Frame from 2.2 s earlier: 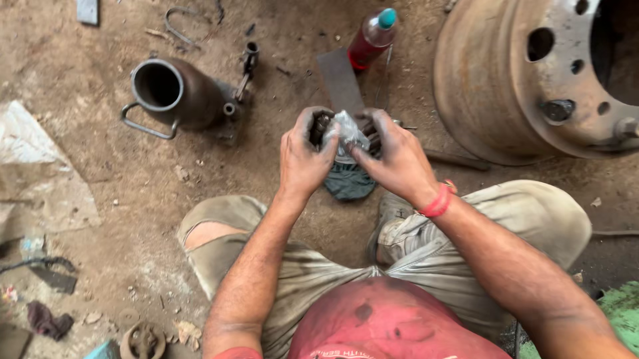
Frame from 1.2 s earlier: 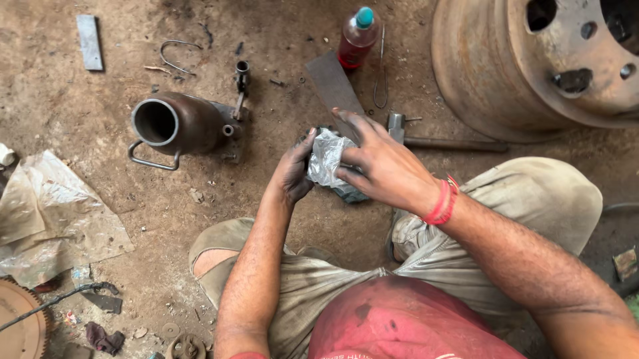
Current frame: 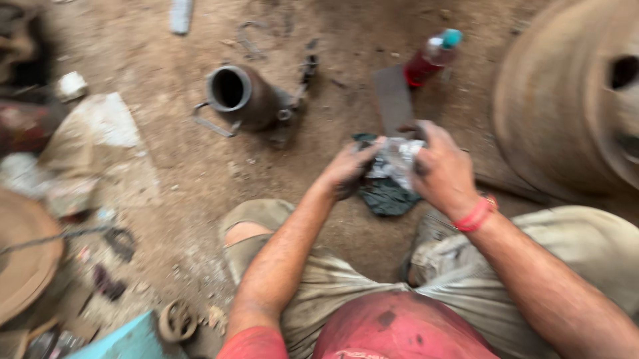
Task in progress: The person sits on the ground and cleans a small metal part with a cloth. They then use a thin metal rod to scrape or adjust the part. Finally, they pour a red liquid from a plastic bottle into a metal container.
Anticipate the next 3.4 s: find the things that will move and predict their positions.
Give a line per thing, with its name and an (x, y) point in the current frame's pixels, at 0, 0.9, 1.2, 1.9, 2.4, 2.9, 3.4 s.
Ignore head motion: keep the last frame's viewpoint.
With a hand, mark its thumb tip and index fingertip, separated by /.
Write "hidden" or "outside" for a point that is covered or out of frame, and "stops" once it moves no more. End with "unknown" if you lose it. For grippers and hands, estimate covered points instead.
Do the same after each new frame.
small clear plastic bag: (397, 162) (387, 157) (373, 141) (361, 158) (373, 158) (379, 157) (381, 156)
left hand: (380, 138)/(394, 146) (372, 138)/(380, 138) (351, 130)/(365, 125) (346, 137)/(370, 133) (354, 139)/(370, 136) (364, 138)/(379, 137) (359, 135)/(377, 130)
right hand: (408, 170)/(402, 141) (386, 160)/(387, 141) (420, 147)/(412, 134) (415, 157)/(410, 154) (394, 166)/(387, 152) (375, 156)/(380, 146) (379, 155)/(376, 137)

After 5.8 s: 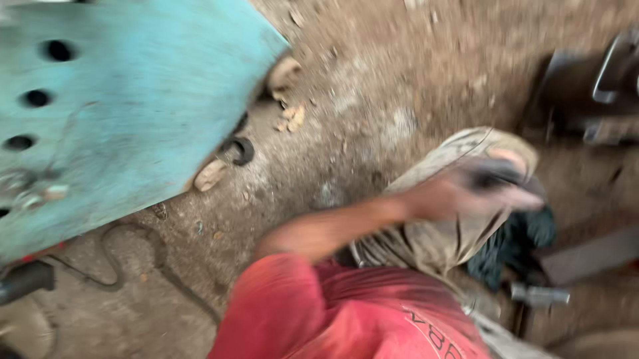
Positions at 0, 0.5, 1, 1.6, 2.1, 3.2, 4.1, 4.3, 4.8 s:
small clear plastic bag: hidden (302, 108) (303, 127) stops
small cylindrical metal plunger: (489, 177) (317, 124) (347, 120) (345, 96) (617, 163) (597, 187) (608, 213) (605, 217) (599, 185)
dark green cloth rag: (511, 244) (511, 244) (511, 244) (511, 244) (530, 229) (607, 254) (621, 248) (603, 254) outside
left hand: (505, 201)/(519, 199) (326, 124)/(322, 118) (353, 122)/(351, 112) (362, 91)/(358, 93) outside (617, 217)/(621, 204) (628, 238)/outside (618, 236)/(630, 228) (625, 212)/(624, 211)

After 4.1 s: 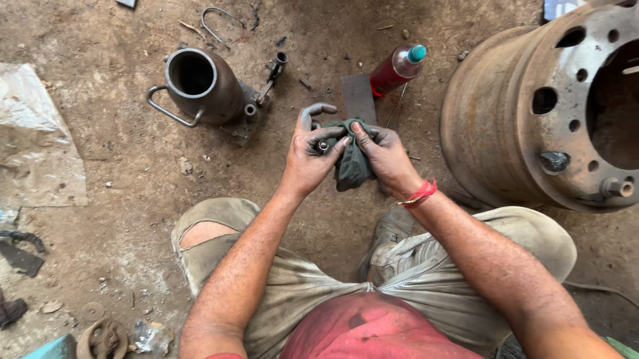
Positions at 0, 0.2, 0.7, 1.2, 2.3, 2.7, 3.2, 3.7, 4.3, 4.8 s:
small cylindrical metal plunger: (323, 147) (328, 146) (300, 138) (314, 147) (308, 140) (317, 144) (317, 135) (329, 188) (332, 162) (334, 156)
dark green cloth rag: (352, 155) (352, 170) (352, 153) (356, 161) (349, 157) (351, 155) (361, 152) (329, 158) (353, 169) (340, 151)
left hand: (348, 144)/(345, 132) (346, 146)/(343, 134) (327, 135)/(329, 130) (344, 144)/(341, 135) (333, 135)/(326, 126) (340, 142)/(336, 130) (324, 133)/(325, 128) (345, 176)/(348, 165) (345, 160)/(339, 176) (332, 140)/(321, 168)
right hand: (358, 126)/(345, 136) (362, 119)/(345, 131) (355, 126)/(350, 122) (357, 131)/(348, 133) (349, 131)/(347, 131) (350, 132)/(345, 137) (365, 121)/(360, 118) (340, 162)/(333, 149) (348, 148)/(350, 143) (348, 147)/(347, 137)

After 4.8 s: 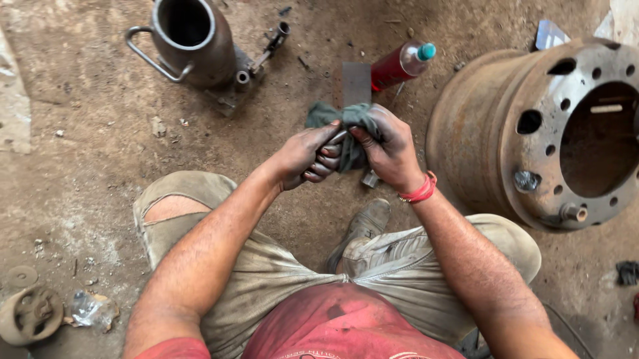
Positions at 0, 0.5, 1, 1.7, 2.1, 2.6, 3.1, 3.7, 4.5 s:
small cylindrical metal plunger: (334, 139) (336, 130) (349, 114) (348, 116) (349, 120) (351, 125) (349, 123) (357, 124) (354, 126)
dark green cloth rag: (346, 132) (359, 138) (348, 153) (365, 137) (355, 126) (369, 132) (371, 144) (361, 153) (359, 157)
left hand: (334, 122)/(319, 150) (320, 114)/(320, 141) (344, 130)/(340, 149) (329, 108)/(317, 147) (341, 129)/(336, 154) (335, 123)/(321, 159) (329, 116)/(318, 155) (353, 136)/(336, 153) (338, 126)/(330, 160)
right hand: (353, 129)/(352, 119) (370, 112)/(364, 101) (356, 112)/(343, 117) (410, 89)/(375, 82) (364, 104)/(359, 93) (403, 76)/(386, 85) (398, 112)/(369, 115) (378, 119)/(363, 119) (377, 119)/(362, 120)

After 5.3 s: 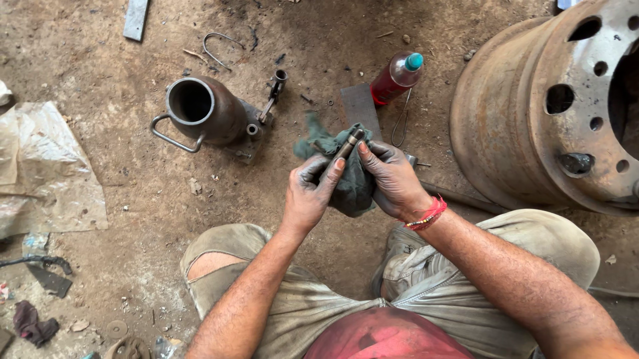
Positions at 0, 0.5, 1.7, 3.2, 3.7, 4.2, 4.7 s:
small cylindrical metal plunger: (344, 152) hidden (308, 154) (346, 162) (337, 166) (312, 169) (315, 177)
dark green cloth rag: (348, 175) (349, 170) outside (569, 157) stops
left hand: (342, 164)/(338, 173) (331, 162)/(333, 161) (313, 165)/(318, 172) (347, 168)/(344, 155) (343, 169)/(338, 167) (319, 169)/(317, 174) (324, 179)/(319, 179)
right hand: (365, 146)/(348, 146) (345, 159)/(345, 148) outside (360, 162)/(359, 153) (360, 161)/(351, 157) (411, 104)/(416, 102) (396, 115)/(401, 114)

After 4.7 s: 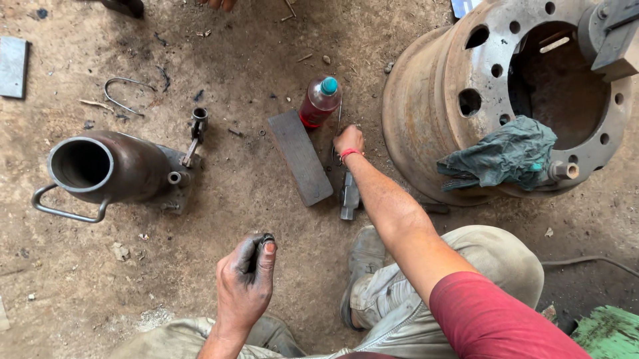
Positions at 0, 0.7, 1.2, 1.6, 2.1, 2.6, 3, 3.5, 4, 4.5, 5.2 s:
small cylindrical metal plunger: (266, 242) (297, 213) (287, 197) hidden hidden hidden hidden hidden (487, 189) (433, 179) (387, 192)
dark green cloth rag: (501, 155) (501, 155) (501, 155) (501, 155) (521, 152) (521, 151) (515, 147) (508, 158) stops
thin metal rod with looped end: (338, 122) (333, 118) (370, 95) (513, 153) (497, 192) (529, 171) (488, 199) (498, 223) (461, 216) (448, 208) (415, 237)
left hand: (275, 243)/(271, 242) (299, 213)/(301, 226) (293, 200)/(295, 208) (393, 181)/(387, 174) (515, 149)/(506, 142) (516, 144)/(505, 142) (511, 144)/(500, 141) (528, 141)/(524, 149) (490, 187)/(493, 199) (439, 183)/(443, 187) (398, 200)/(394, 185)
right hand: (340, 136)/(345, 134) (334, 134)/(346, 133) (361, 108)/(367, 116) (514, 170)/(505, 170) (505, 219)/(494, 220) (536, 200)/(543, 190) (486, 221)/(480, 212) (491, 252)/(486, 240) (472, 232)/(452, 220) (469, 218)/(453, 205) (429, 284)/(421, 238)

